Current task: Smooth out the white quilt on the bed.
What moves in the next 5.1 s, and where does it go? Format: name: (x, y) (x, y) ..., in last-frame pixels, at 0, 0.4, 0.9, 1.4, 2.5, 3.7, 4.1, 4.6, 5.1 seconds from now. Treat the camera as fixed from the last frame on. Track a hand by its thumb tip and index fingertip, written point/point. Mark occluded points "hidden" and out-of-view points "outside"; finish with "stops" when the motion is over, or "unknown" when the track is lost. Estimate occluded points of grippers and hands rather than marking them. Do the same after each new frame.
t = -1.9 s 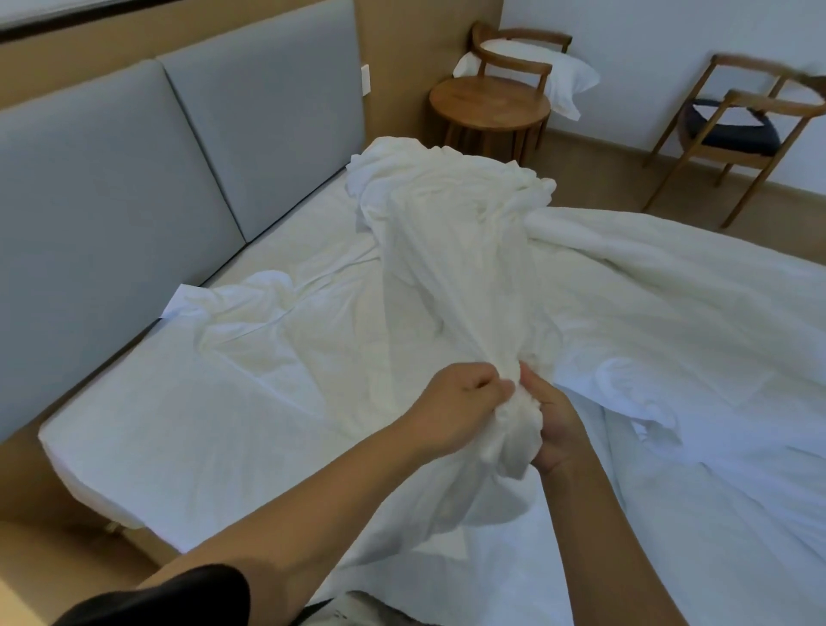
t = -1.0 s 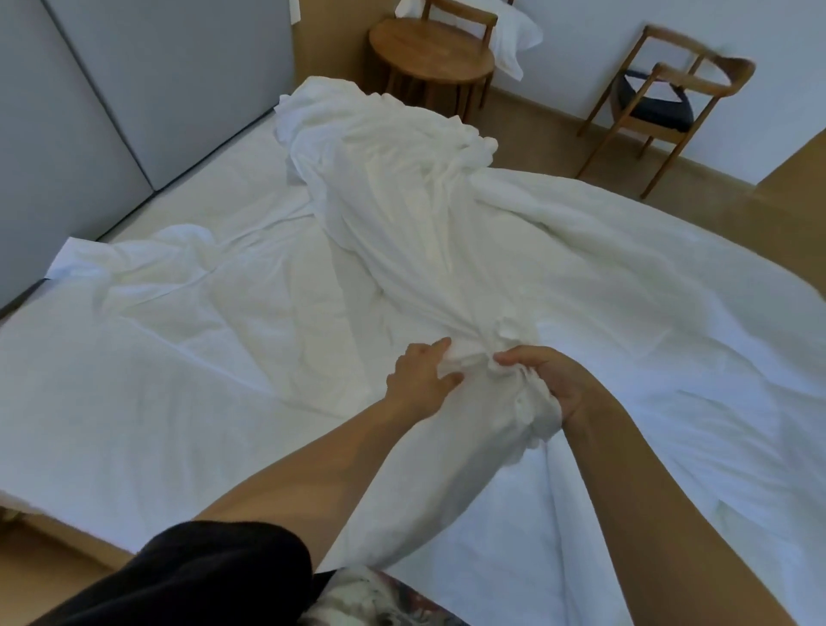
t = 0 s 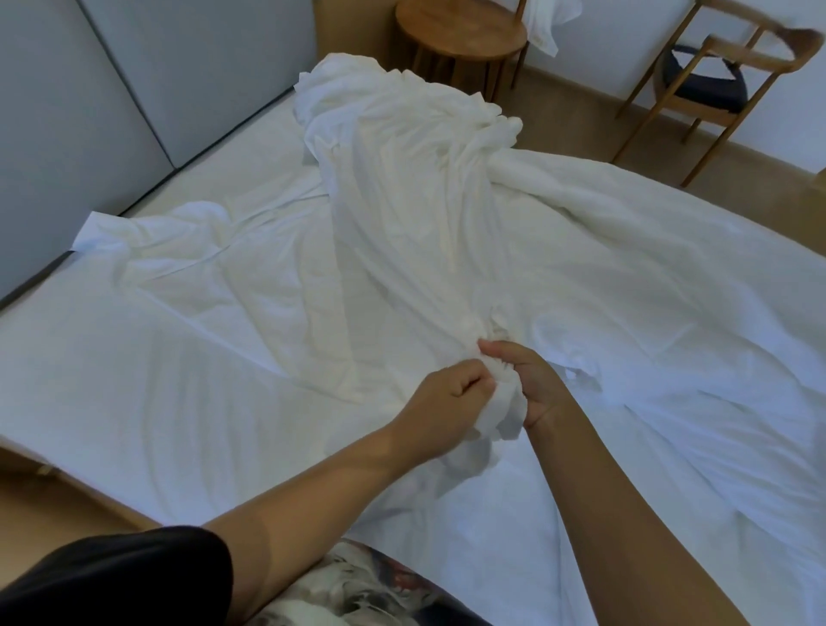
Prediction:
thin white duvet cover: (416, 232) (406, 232) (392, 218) (385, 221) (328, 194) (279, 183) (267, 178) (250, 172) (259, 178)
left hand: (493, 373)/(488, 399) (431, 359)/(432, 386) (431, 301)/(425, 338) (382, 307)/(386, 353) (336, 292)/(337, 338) (270, 276)/(263, 317) (245, 279)/(220, 288) (270, 301)/(241, 312) (229, 263)/(241, 288)
right hand: (472, 349)/(464, 351) (447, 344)/(432, 360) (450, 311)/(431, 314) (417, 357)/(393, 342) (341, 303)/(328, 314) (301, 277)/(287, 278) (278, 272)/(280, 276) (241, 271)/(257, 278) (235, 284)/(237, 287)

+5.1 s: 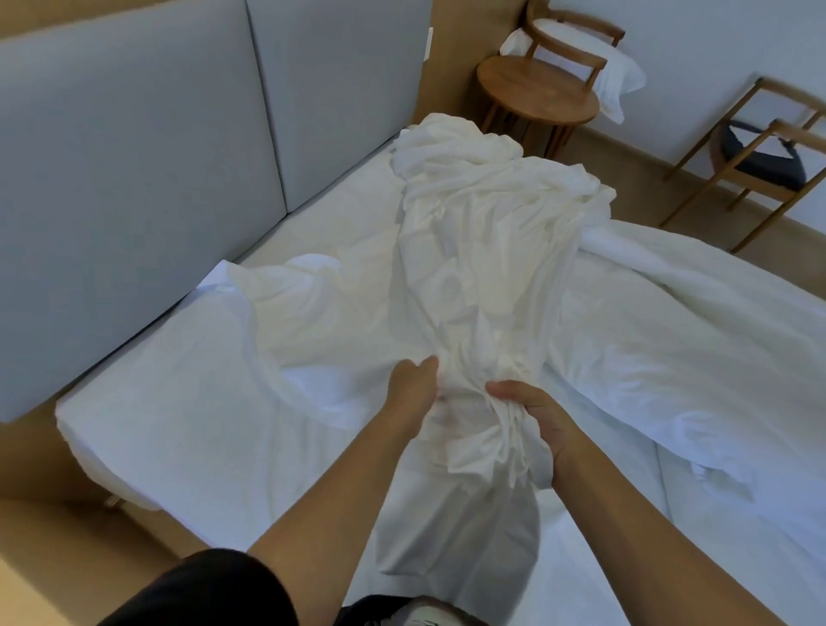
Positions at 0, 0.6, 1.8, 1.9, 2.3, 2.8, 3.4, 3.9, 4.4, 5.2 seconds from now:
thin white duvet cover: (488, 278) (490, 273) (490, 261) (490, 260) (492, 258) (478, 263) (468, 264) (476, 265) (474, 265) (469, 266)
left hand: (437, 353)/(433, 374) (484, 368)/(470, 406) (465, 338)/(447, 366) (469, 336)/(453, 364) (460, 361)/(447, 385) (441, 338)/(454, 368) (423, 344)/(418, 356) (418, 344)/(424, 356) (397, 333)/(399, 349) (411, 360)/(418, 361)
right hand: (481, 391)/(463, 386) (486, 377)/(471, 373) (461, 342)/(453, 347) (451, 335)/(443, 348) (446, 361)/(442, 364) (444, 376)/(434, 370) (438, 358)/(437, 356) (439, 351)/(443, 350) (431, 365)/(426, 365) (424, 361)/(424, 355)

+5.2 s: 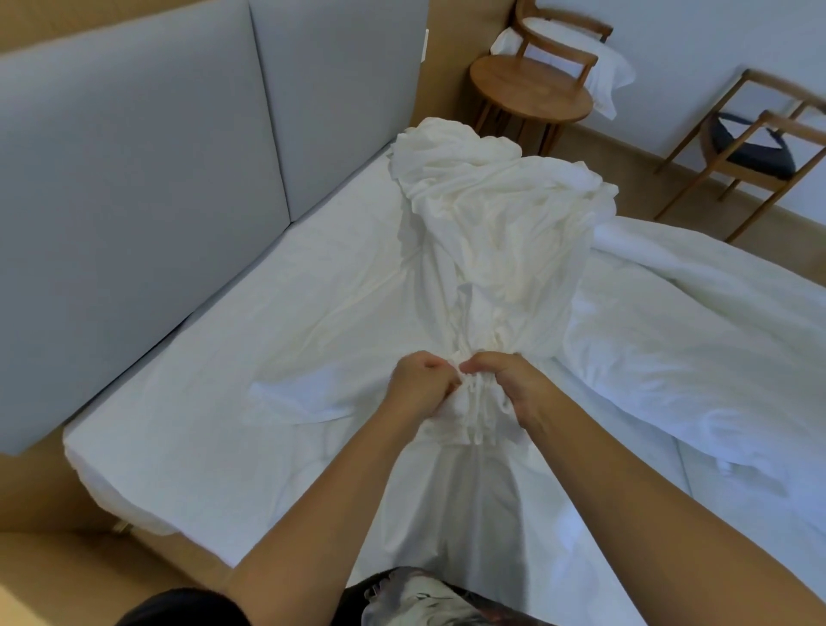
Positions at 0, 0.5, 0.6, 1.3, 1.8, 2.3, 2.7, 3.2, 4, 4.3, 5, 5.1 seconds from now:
left hand: (444, 373)/(450, 373) (462, 360)/(458, 376) (442, 344)/(444, 362) (476, 394)/(473, 414) (458, 384)/(448, 410) (436, 334)/(441, 351) (493, 390)/(504, 390) (473, 336)/(465, 357) (450, 359)/(455, 394) (456, 368)/(454, 382) (448, 322)/(446, 339) (456, 323)/(455, 336)
right hand: (459, 374)/(459, 367) (473, 379)/(460, 391) (472, 384)/(455, 396) (469, 370)/(467, 375) (470, 406)/(451, 404) (473, 385)/(455, 374) (492, 373)/(482, 380) (474, 381)/(463, 379) (479, 390)/(463, 387) (462, 390)/(453, 391) (471, 378)/(456, 375) (474, 382)/(458, 377)

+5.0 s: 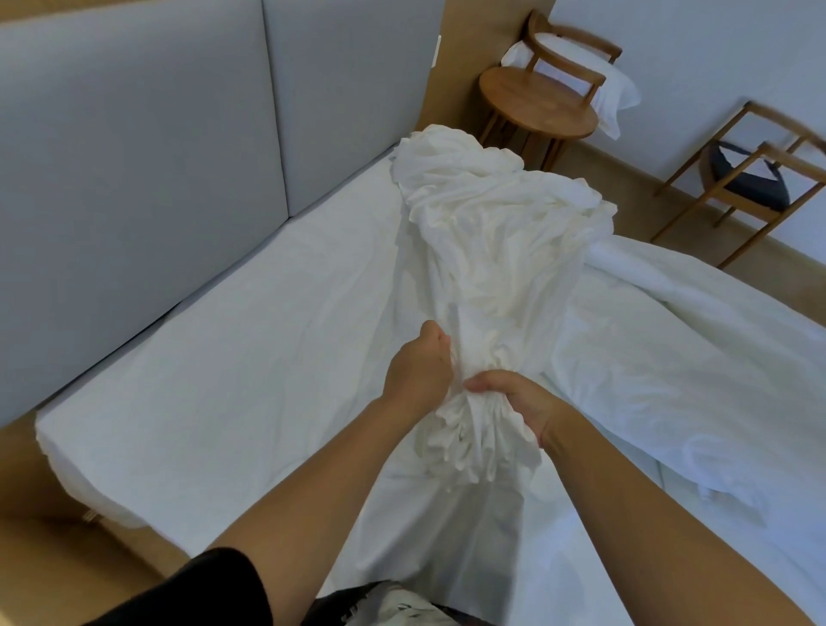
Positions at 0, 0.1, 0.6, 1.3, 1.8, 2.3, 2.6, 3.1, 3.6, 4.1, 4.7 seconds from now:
left hand: (440, 330)/(437, 348) (449, 332)/(446, 346) (451, 327)/(448, 352) (476, 353)/(492, 367) (433, 346)/(434, 359) (475, 335)/(476, 345) (464, 350)/(475, 350) (466, 344)/(472, 353) (484, 348)/(487, 378) (485, 354)/(490, 372) (445, 358)/(436, 363)
right hand: (459, 390)/(444, 385) (462, 394)/(446, 388) (468, 383)/(448, 377) (478, 399)/(454, 385) (480, 385)/(452, 376) (466, 389)/(442, 373) (469, 397)/(444, 380) (475, 396)/(450, 382) (468, 377)/(464, 376) (474, 367)/(455, 355) (449, 384)/(436, 380)

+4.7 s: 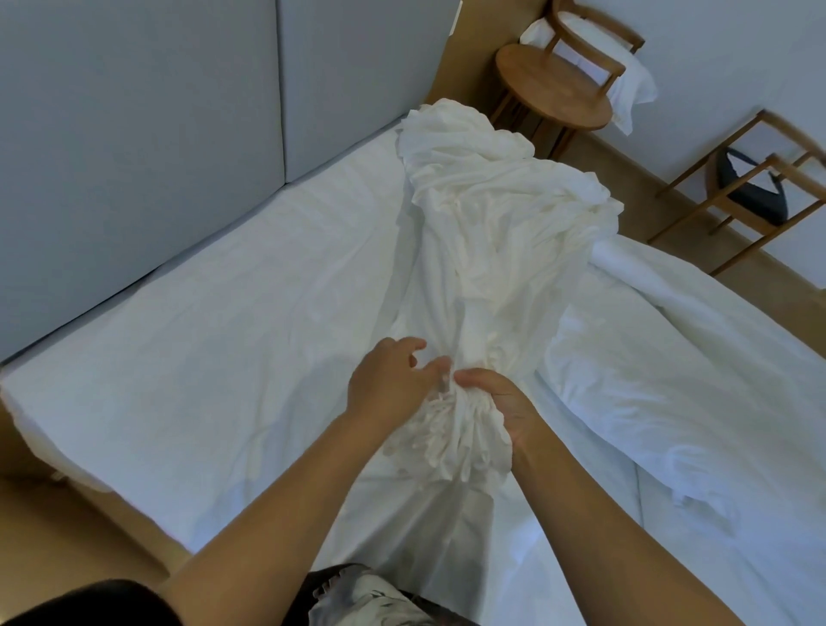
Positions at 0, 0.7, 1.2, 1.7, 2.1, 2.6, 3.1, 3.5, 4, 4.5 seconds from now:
thin white duvet cover: (493, 271) (503, 265) (507, 272) (502, 270) (502, 267) (497, 277) (506, 281) (567, 319) (614, 390) (610, 429)
thick white quilt: (697, 407) (697, 407) (697, 407) (697, 407) (697, 407) (697, 407) (697, 407) (697, 407) (697, 407) outside
left hand: (445, 352)/(433, 355) (473, 355)/(491, 348) (463, 383)/(460, 398) (476, 339)/(476, 336) (432, 342)/(451, 366) (434, 386)/(445, 393) (523, 398)/(489, 420) (632, 474)/(601, 466) (636, 533)/(629, 523) (631, 540)/(616, 508)
right hand: (446, 380)/(432, 375) (473, 368)/(452, 353) (492, 384)/(458, 373) (454, 409)/(436, 397) (474, 400)/(439, 382) (505, 406)/(477, 383) (477, 417)/(471, 425) (580, 471)/(586, 469) (690, 561)/(700, 558) (705, 515)/(718, 528)

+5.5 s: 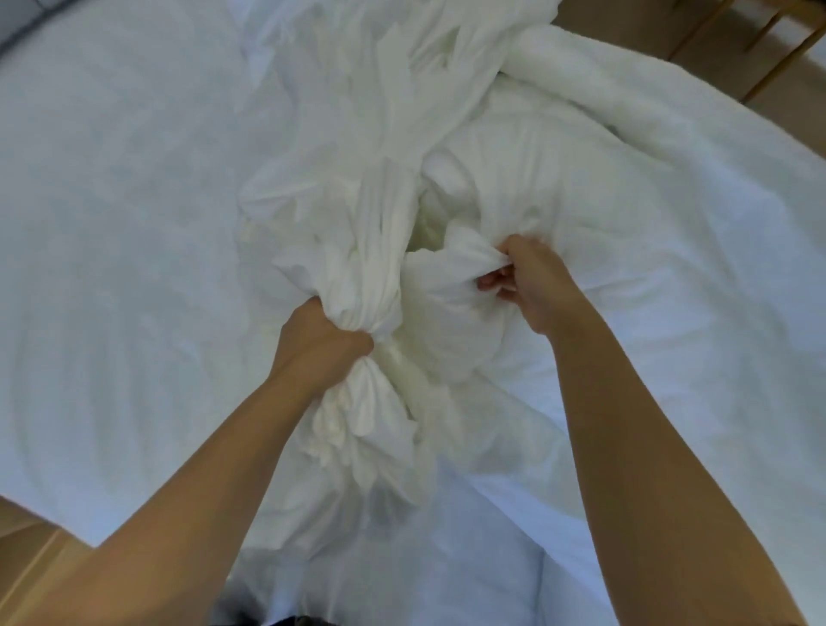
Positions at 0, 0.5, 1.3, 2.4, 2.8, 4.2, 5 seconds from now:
thin white duvet cover: (355, 207) (334, 221) (273, 269) (239, 260) (246, 267) (273, 291) (71, 259)
thick white quilt: (652, 278) (592, 289) (487, 316) (423, 323) (388, 321) (403, 343) (334, 474)
left hand: (371, 337)/(360, 309) (340, 315)/(322, 298) (259, 342)/(264, 324) (230, 329)/(253, 352) (212, 353)/(240, 352) (266, 347)/(283, 366) outside
right hand: (502, 252)/(493, 269) (397, 286)/(411, 302) (322, 342)/(327, 319) (156, 342)/(198, 341) (213, 370)/(220, 360) (247, 386)/(256, 375) (264, 373)/(258, 354)

